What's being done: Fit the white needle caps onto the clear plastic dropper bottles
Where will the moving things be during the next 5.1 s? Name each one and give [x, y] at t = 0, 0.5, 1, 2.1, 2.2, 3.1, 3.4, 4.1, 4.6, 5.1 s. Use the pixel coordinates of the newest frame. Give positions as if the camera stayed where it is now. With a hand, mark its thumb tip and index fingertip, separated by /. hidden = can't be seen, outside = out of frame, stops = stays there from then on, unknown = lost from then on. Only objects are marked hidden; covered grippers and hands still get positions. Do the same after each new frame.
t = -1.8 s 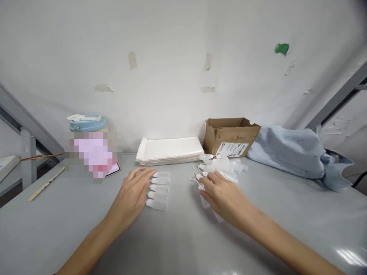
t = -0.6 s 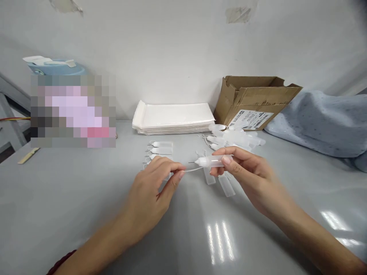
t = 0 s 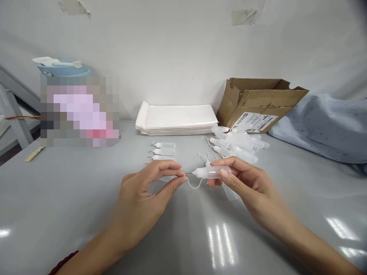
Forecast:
clear plastic dropper bottle: [211, 173] [211, 174] [209, 176] [210, 176] [210, 176] [210, 192] [211, 182] [207, 187] [210, 182] [212, 193]
left hand: [181, 176]/[179, 170] [179, 175]/[179, 171] [179, 175]/[179, 173] [178, 177]/[177, 174] [179, 178]/[177, 174] [179, 192]/[187, 198] [180, 185]/[184, 186] [182, 187]/[185, 200] [181, 186]/[184, 188] [187, 190]/[191, 201]
right hand: [220, 170]/[211, 169] [217, 172]/[210, 171] [216, 174]/[209, 174] [217, 174]/[211, 175] [217, 174]/[211, 176] [210, 186]/[204, 192] [214, 183]/[206, 185] [211, 185]/[204, 186] [215, 191]/[211, 184] [227, 198]/[212, 205]

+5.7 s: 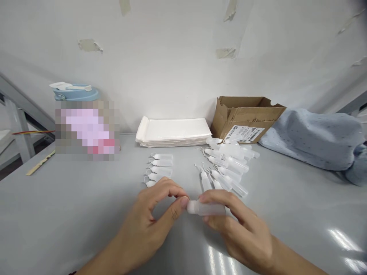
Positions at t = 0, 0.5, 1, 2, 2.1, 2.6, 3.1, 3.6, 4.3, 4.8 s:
clear plastic dropper bottle: [206, 208] [200, 208] [201, 202] [201, 199] [200, 199] [189, 191] [162, 166] stops
clear plastic dropper bottle: [206, 182] [206, 182] [206, 182] [206, 182] [206, 182] [206, 182] [206, 182] [202, 185] [209, 189] [209, 193]
left hand: [184, 197]/[188, 209] [185, 198]/[187, 214] [183, 198]/[188, 207] [178, 196]/[173, 216] [177, 192]/[172, 213] [167, 185]/[165, 196] [150, 166]/[148, 173] [140, 162]/[143, 160] [177, 196]/[180, 186] [175, 191]/[182, 202]
right hand: [215, 214]/[203, 218] [215, 216]/[208, 234] [220, 204]/[205, 217] [219, 205]/[204, 221] [218, 204]/[203, 218] [209, 198]/[195, 202] [208, 184]/[202, 181] [204, 189]/[198, 184] [213, 193]/[201, 191] [211, 196]/[202, 187]

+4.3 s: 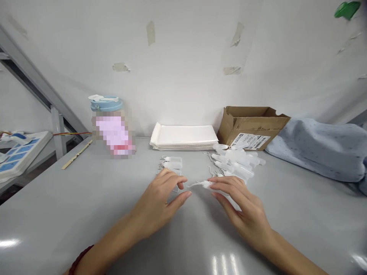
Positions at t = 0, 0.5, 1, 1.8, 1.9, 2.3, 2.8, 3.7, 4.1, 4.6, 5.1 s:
clear plastic dropper bottle: [216, 188] [216, 190] [214, 194] [215, 196] [215, 196] [214, 195] [211, 199] [215, 199] [211, 203] [170, 171] [172, 172]
clear plastic dropper bottle: [223, 186] [223, 186] [223, 186] [223, 186] [223, 186] [223, 186] [223, 186] [223, 186] [223, 186] [223, 186] [225, 197]
left hand: [187, 192]/[190, 184] [187, 187]/[191, 198] [192, 191]/[191, 208] [192, 193]/[190, 212] [193, 194]/[190, 213] [191, 194]/[193, 207] [191, 195]/[188, 209] [191, 193]/[192, 201] [191, 198]/[192, 208] [157, 168]/[156, 175] [160, 169]/[158, 172]
right hand: [219, 191]/[209, 188] [218, 194]/[210, 186] [214, 197]/[207, 191] [215, 200]/[207, 194] [216, 200]/[208, 196] [217, 200]/[208, 193] [215, 201]/[205, 196] [216, 204]/[208, 195] [211, 206]/[203, 201] [216, 191]/[218, 178] [219, 196]/[219, 193]

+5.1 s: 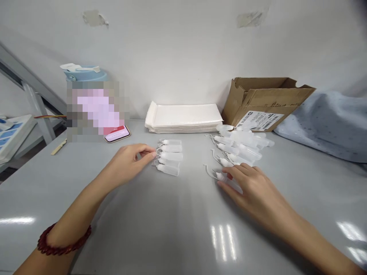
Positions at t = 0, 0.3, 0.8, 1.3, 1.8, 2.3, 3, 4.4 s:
clear plastic dropper bottle: [229, 182] [231, 181] [226, 183] [226, 184] [224, 188] [224, 190] [220, 193] [217, 194]
left hand: [157, 153]/[156, 157] [173, 161]/[175, 156] [191, 179]/[198, 179] [192, 183]/[201, 186] [197, 185]/[204, 194] [198, 186]/[205, 194] [200, 189]/[206, 201] [200, 184]/[197, 199]
right hand: [223, 180]/[223, 177] [222, 177]/[215, 177] [218, 180]/[209, 187] [219, 179]/[212, 191] [219, 182]/[210, 193] [217, 186]/[203, 188] [215, 192]/[201, 174] [213, 190]/[203, 182]

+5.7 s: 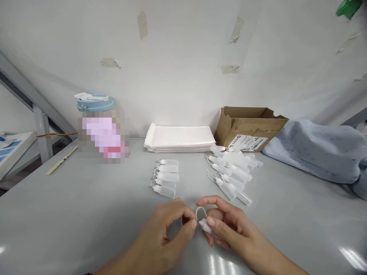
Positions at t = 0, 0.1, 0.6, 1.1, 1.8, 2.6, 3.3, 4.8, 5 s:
clear plastic dropper bottle: [211, 229] [209, 227] [169, 186] [165, 185] stops
clear plastic dropper bottle: [227, 189] [227, 189] [227, 189] [227, 191] [216, 218] [213, 220] [215, 221] [211, 224] [209, 226]
left hand: [197, 222]/[199, 239] [187, 214]/[186, 230] [155, 181]/[149, 194] [147, 182]/[139, 193] [179, 205]/[188, 205] [184, 211]/[193, 213] [184, 210]/[193, 213] [188, 222]/[194, 228] [188, 222]/[192, 229]
right hand: [205, 217]/[194, 209] [209, 217]/[200, 203] [226, 188]/[224, 184] [223, 191]/[220, 186] [214, 204]/[205, 217] [211, 205]/[203, 210] [211, 204]/[205, 210] [206, 212]/[206, 210] [206, 216]/[205, 209]

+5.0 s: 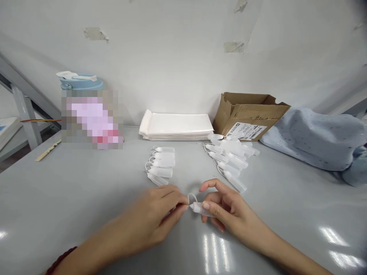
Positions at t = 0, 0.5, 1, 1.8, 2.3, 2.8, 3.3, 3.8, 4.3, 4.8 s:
clear plastic dropper bottle: [204, 209] [156, 189] [162, 187] hidden hidden hidden hidden [150, 200] stops
clear plastic dropper bottle: [235, 181] [233, 177] [229, 188] [213, 210] [217, 212] [217, 213] [218, 214] [218, 216] [219, 213] [216, 220]
left hand: [183, 205]/[187, 213] [140, 182]/[129, 193] [147, 185]/[128, 191] [183, 204]/[176, 219] [191, 203]/[184, 225] [192, 201]/[190, 222] [191, 208]/[191, 224] [194, 211]/[191, 230] [192, 210]/[197, 212] [189, 218]/[192, 228]
right hand: [201, 200]/[200, 194] [227, 182]/[232, 176] [223, 189]/[228, 192] [205, 205]/[200, 217] [206, 206]/[198, 210] [206, 209]/[196, 211] [206, 210]/[198, 215] [206, 212]/[198, 220] [209, 207]/[199, 213] [201, 213]/[196, 224]

